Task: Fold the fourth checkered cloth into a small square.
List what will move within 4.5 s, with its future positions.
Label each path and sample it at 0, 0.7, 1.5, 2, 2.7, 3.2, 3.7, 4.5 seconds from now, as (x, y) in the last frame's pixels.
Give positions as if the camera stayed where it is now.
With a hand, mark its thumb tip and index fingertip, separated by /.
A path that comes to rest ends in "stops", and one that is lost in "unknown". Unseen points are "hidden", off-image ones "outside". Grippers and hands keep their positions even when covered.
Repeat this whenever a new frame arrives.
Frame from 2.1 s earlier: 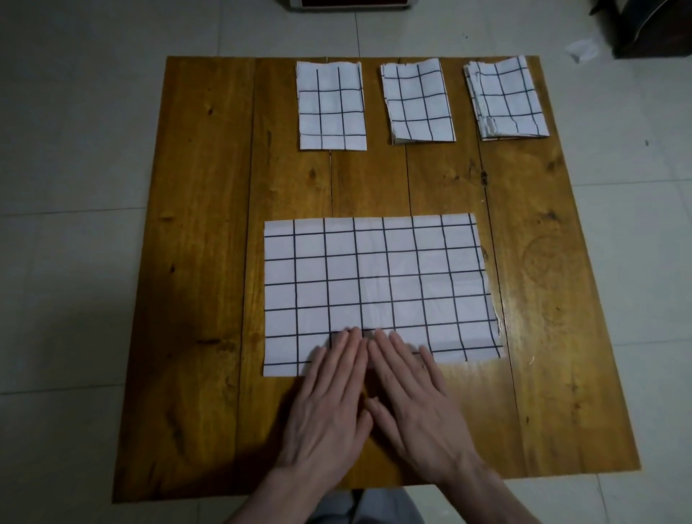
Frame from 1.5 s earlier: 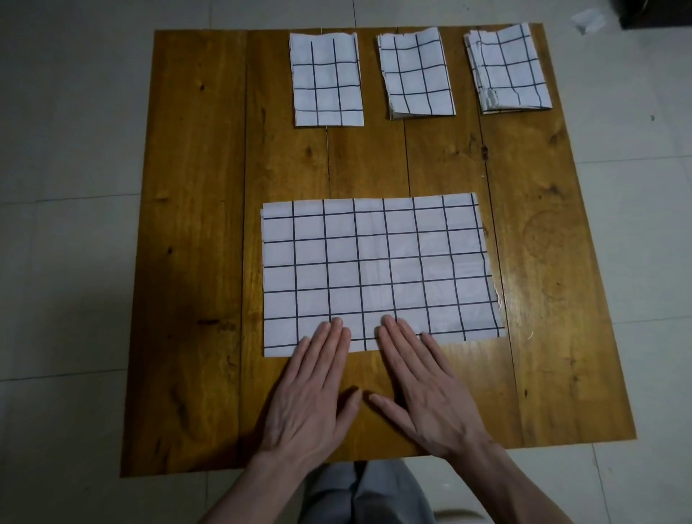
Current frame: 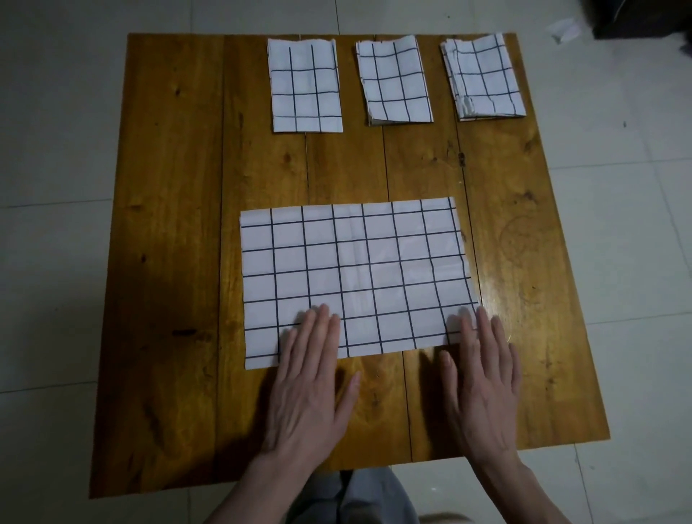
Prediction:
white checkered cloth: (356, 282) (357, 283) (382, 288) (362, 280) (317, 292) (317, 293) (326, 275) (341, 262)
left hand: (356, 366)/(332, 315) (391, 384)/(383, 329) (369, 370)/(342, 318) (371, 372)/(335, 315) (298, 390)/(267, 318) (309, 384)/(278, 325) (321, 355)/(291, 308) (334, 374)/(315, 319)
right hand: (448, 355)/(468, 314) (454, 319)/(478, 312) (502, 317)/(482, 330) (396, 347)/(397, 299) (291, 373)/(282, 336) (325, 343)/(315, 303) (360, 320)/(354, 283) (336, 364)/(335, 314)

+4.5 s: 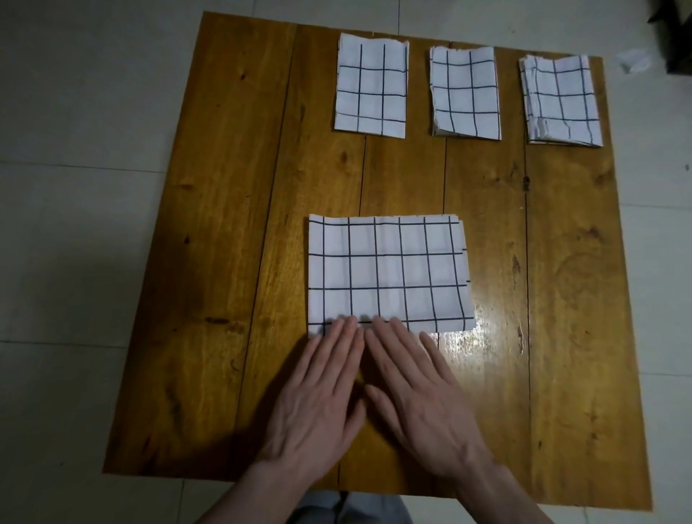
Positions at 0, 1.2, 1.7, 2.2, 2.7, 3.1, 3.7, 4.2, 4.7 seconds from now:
white checkered cloth: (388, 274) (389, 276) (389, 276) (386, 276) (385, 281) (388, 289) (413, 299) (408, 305) (379, 300)
left hand: (363, 390)/(351, 329) (356, 379)/(324, 325) (358, 384)/(325, 325) (400, 356)/(379, 301) (408, 369)/(382, 308) (411, 378)/(384, 317) (419, 386)/(391, 324) (393, 375)/(361, 316) (367, 386)/(345, 319)
right hand: (371, 381)/(375, 328) (424, 369)/(456, 319) (430, 366)/(454, 318) (447, 342)/(476, 301) (456, 314)/(480, 300) (451, 318)/(475, 306) (478, 329)/(483, 325) (458, 346)/(461, 321) (373, 366)/(371, 322)

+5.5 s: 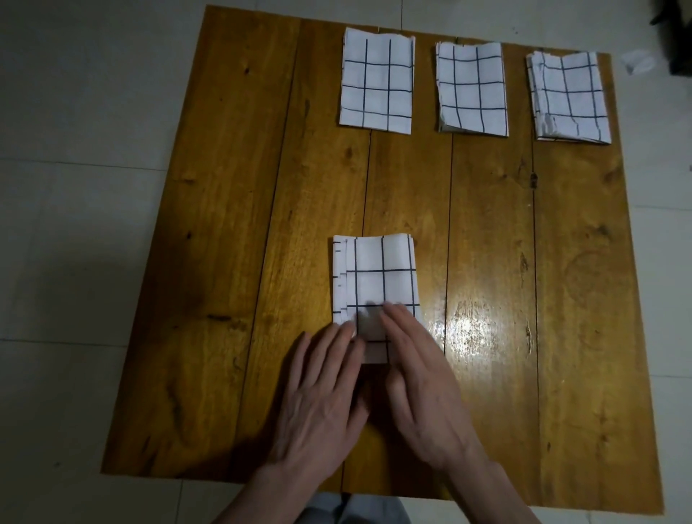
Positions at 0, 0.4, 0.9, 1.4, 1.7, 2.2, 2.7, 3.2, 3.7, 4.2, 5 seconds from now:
white checkered cloth: (375, 297) (375, 293) (383, 277) (381, 274) (387, 275) (391, 273) (392, 273) (392, 274) (394, 286) (393, 300) (402, 331)
left hand: (359, 390)/(357, 336) (349, 360)/(337, 316) (362, 374)/(352, 318) (364, 369)/(354, 311) (362, 362)/(354, 308) (366, 358)/(357, 303) (366, 359)/(346, 301) (365, 355)/(345, 299) (358, 337)/(346, 297) (357, 323)/(354, 296) (358, 332)/(336, 311)
right hand: (394, 364)/(382, 309) (414, 322)/(400, 291) (394, 342)/(397, 300) (366, 370)/(378, 319) (363, 366)/(377, 317) (362, 362)/(375, 311) (381, 360)/(398, 309) (411, 353)/(429, 310) (409, 320)/(426, 276) (408, 300)/(431, 271) (423, 331)/(428, 327)

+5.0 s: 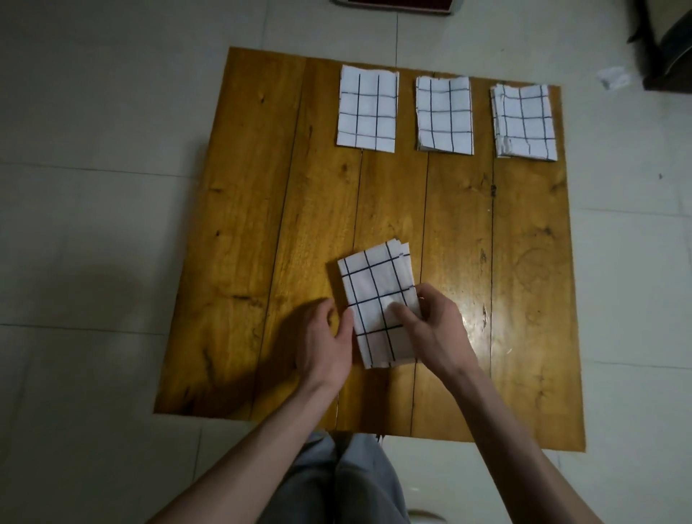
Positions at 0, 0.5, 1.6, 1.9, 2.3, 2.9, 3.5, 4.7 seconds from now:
white checkered cloth: (382, 305) (386, 309) hidden hidden hidden outside outside outside
left hand: (349, 306)/(333, 292) (304, 296)/(317, 292) unknown
right hand: (395, 303)/(399, 300) (430, 289)/(417, 290) unknown

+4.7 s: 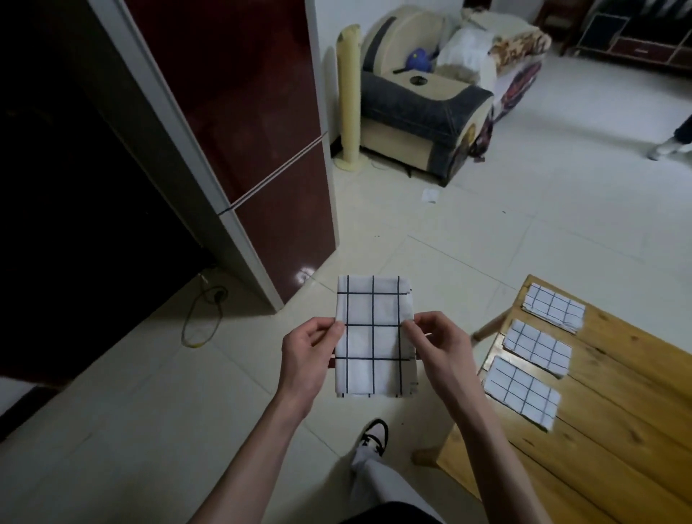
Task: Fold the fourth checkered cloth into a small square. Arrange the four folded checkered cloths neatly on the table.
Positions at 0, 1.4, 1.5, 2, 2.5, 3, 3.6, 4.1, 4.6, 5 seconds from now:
white checkered cloth: (375, 336) (555, 294) (559, 309) (539, 388) (507, 434) (497, 452) (491, 453) stops
left hand: (340, 323)/(343, 327) (555, 265)/(558, 269) (559, 279)/(568, 284) (558, 359)/(568, 363) (524, 410)/(530, 414) (510, 430)/(521, 436) (498, 433)/(512, 440) (543, 402)/(567, 408) (595, 311)/(615, 310) (626, 254)/(652, 254)
right hand: (408, 322)/(408, 325) (586, 302)/(584, 304) (587, 321)/(585, 322) (546, 411)/(551, 413) (506, 456)/(514, 460) (495, 472)/(504, 481) (488, 466)/(500, 493) (534, 432)/(544, 464) (604, 344)/(640, 394) (637, 287)/(677, 331)

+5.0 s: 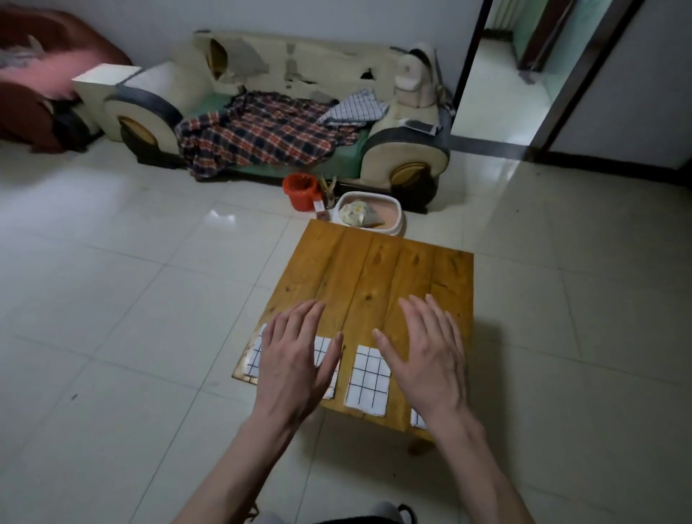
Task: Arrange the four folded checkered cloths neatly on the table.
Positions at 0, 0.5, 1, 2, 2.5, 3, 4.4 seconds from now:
left hand: (337, 333)/(319, 307) (220, 324)/(221, 295) (216, 318)/(219, 296) (256, 343)/(263, 332) (258, 365)/(265, 346) (263, 357)/(267, 342) (302, 374)/(306, 356)
right hand: (379, 329)/(403, 302) (260, 326)/(298, 305) (241, 315)/(276, 298) (267, 343)/(283, 331) (263, 362)/(278, 349) (271, 357)/(283, 344) (310, 374)/(319, 358)

